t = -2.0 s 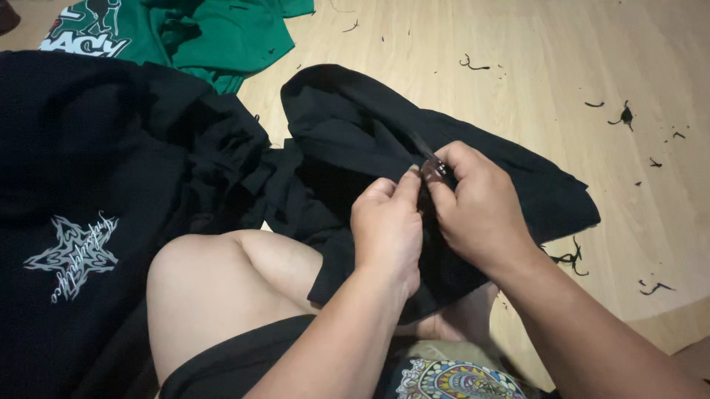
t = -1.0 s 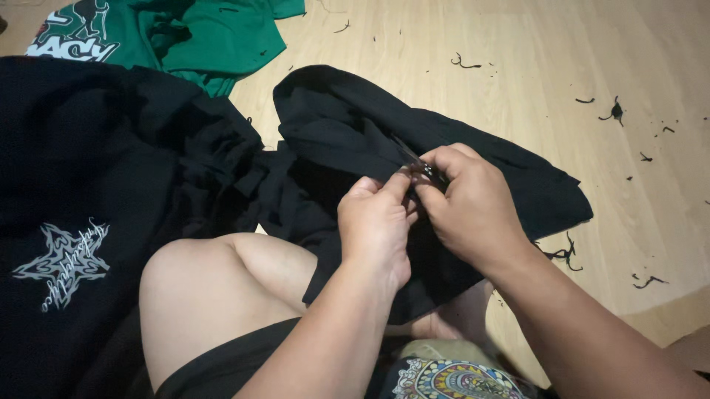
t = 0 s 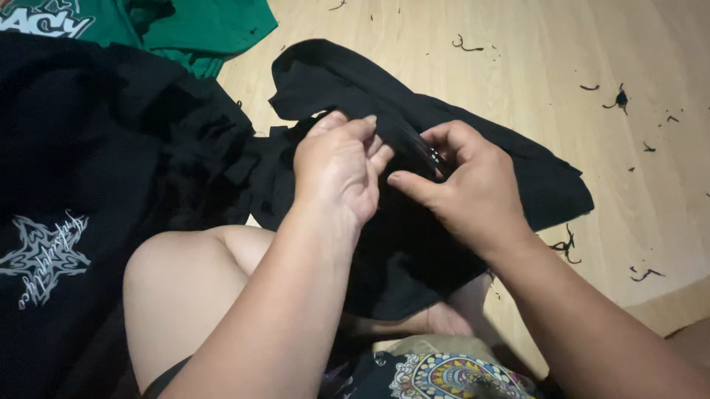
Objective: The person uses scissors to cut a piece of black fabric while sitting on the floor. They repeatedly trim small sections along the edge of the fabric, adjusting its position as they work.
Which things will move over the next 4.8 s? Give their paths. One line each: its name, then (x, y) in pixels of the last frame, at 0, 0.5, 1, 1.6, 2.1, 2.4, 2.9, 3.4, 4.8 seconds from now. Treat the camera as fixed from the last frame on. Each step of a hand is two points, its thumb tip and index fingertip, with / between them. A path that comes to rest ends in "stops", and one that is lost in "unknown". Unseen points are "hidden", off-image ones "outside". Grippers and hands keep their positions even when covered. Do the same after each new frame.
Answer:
small black thread snips: (429, 156) (444, 152) (447, 169) (411, 130) (405, 130) (407, 131) (405, 133) (403, 131) (394, 130)
left hand: (376, 122)/(339, 135) (358, 106)/(324, 94) (385, 114)/(344, 135) (375, 119)/(352, 108) (384, 124)/(361, 119) (386, 124)/(358, 135) (371, 115)/(344, 121) (376, 119)/(347, 134) (371, 125)/(341, 128)
right hand: (393, 179)/(418, 151) (460, 138)/(448, 140) (446, 176)/(439, 166) (414, 136)/(413, 148) (408, 137)/(408, 144) (408, 137)/(407, 151) (406, 140)/(405, 151) (405, 137)/(408, 152) (400, 135)/(408, 153)

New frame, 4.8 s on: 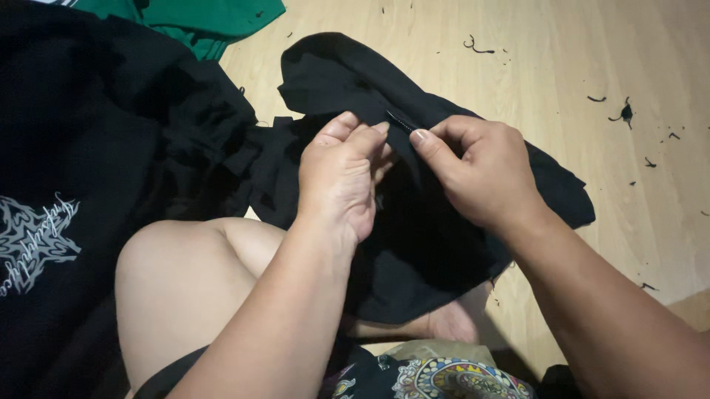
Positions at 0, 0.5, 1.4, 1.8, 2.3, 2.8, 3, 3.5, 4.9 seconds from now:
small black thread snips: (410, 130) (401, 137) (399, 142) (408, 141) (399, 146) (395, 154) (396, 155) (410, 163) (417, 133)
left hand: (386, 123)/(355, 123) (382, 135)/(375, 127) (367, 123)/(353, 130) (381, 136)/(376, 141) (379, 145)/(374, 136) (365, 132)/(353, 138) (363, 124)/(353, 135) (383, 134)/(366, 146) (385, 123)/(362, 112)
right hand: (417, 136)/(423, 155) (410, 137)/(405, 149) (414, 144)/(404, 161) (420, 143)/(412, 160) (409, 154)/(404, 167) (403, 159)/(399, 170) (404, 164)/(401, 172) (408, 168)/(418, 163) (428, 136)/(425, 133)

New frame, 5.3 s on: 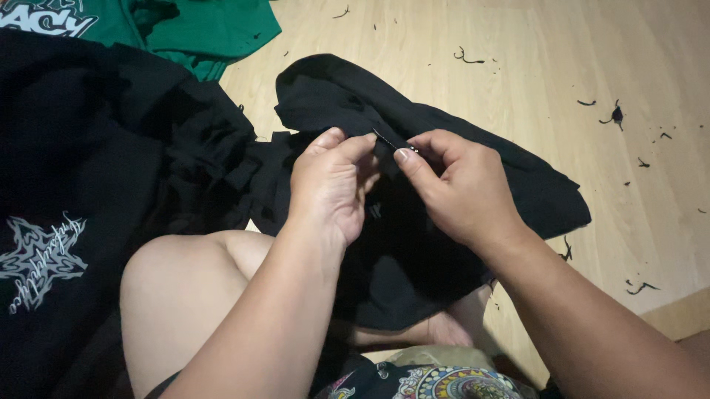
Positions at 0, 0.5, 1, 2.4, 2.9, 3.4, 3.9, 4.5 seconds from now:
left hand: (377, 141)/(356, 128) (378, 146)/(364, 140) (375, 140)/(360, 138) (373, 150)/(367, 138) (367, 130)/(354, 130) (376, 142)/(368, 134) (369, 131)/(355, 137) (369, 129)/(362, 132)
right hand: (406, 151)/(403, 148) (406, 147)/(398, 149) (406, 150)/(406, 153) (402, 146)/(398, 154) (406, 151)/(400, 159) (403, 144)/(399, 153) (407, 145)/(406, 154) (409, 137)/(405, 150)

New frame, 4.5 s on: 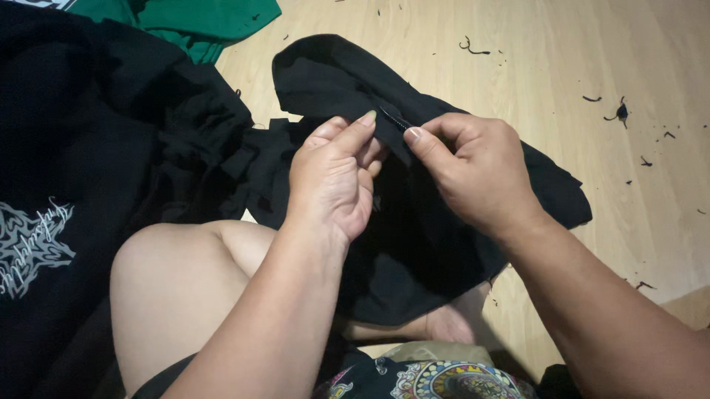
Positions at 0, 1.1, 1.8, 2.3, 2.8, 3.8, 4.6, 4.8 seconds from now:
small black thread snips: (405, 129) (399, 140) (408, 137) (402, 129) (410, 126) (390, 151) (396, 151) (388, 145)
left hand: (374, 118)/(366, 122) (367, 127)/(352, 132) (367, 129)/(361, 128) (380, 130)/(376, 119) (380, 129)/(374, 119) (365, 142)/(357, 144) (358, 136)/(351, 143) (365, 142)/(357, 149)
right hand: (416, 128)/(411, 142) (410, 141)/(409, 151) (420, 142)/(421, 150) (415, 130)/(416, 136) (424, 126)/(422, 140) (400, 153)/(399, 161) (408, 153)/(410, 162) (403, 146)/(404, 157)

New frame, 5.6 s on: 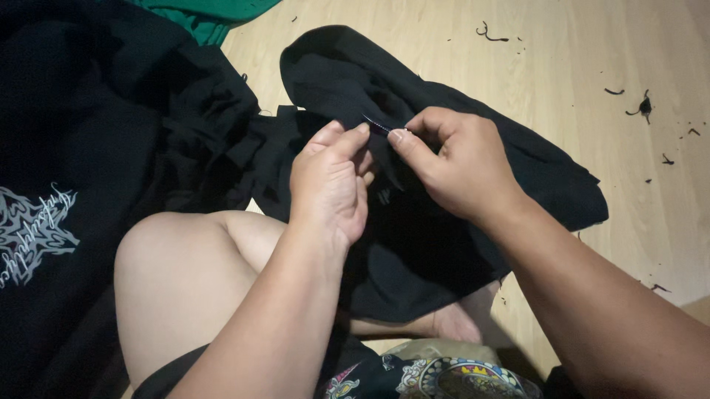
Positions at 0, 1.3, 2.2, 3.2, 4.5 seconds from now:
black fabric garment: (415, 173) (415, 172) (423, 170) (446, 173) (441, 176)
small black thread snips: (390, 131) (387, 131) (431, 109) (465, 110) (448, 117)
left hand: (371, 130)/(363, 124) (359, 125)/(356, 124) (397, 107)/(391, 97) (425, 88)/(421, 97) (408, 94)/(401, 108)
right hand: (402, 135)/(403, 141) (396, 129)/(395, 141) (443, 111)/(436, 121) (477, 109)/(470, 122) (465, 118)/(462, 129)

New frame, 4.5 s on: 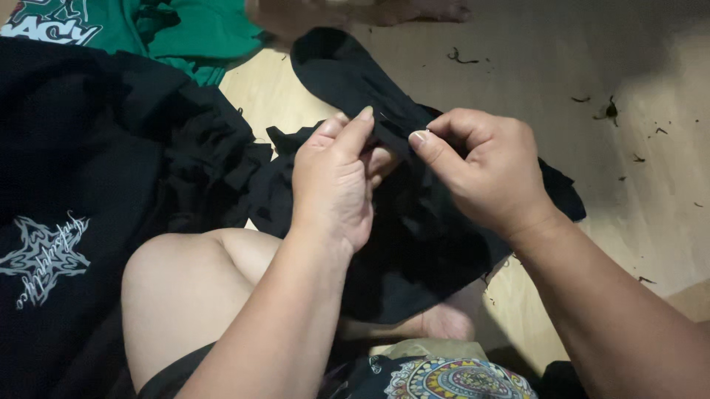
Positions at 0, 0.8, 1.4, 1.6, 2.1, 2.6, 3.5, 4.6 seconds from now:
left hand: (373, 114)/(367, 126) (375, 125)/(375, 120) (374, 116)/(368, 117) (363, 97)/(355, 109) (364, 107)/(362, 114) (365, 106)/(350, 129) (356, 111)/(335, 127) (371, 112)/(348, 139)

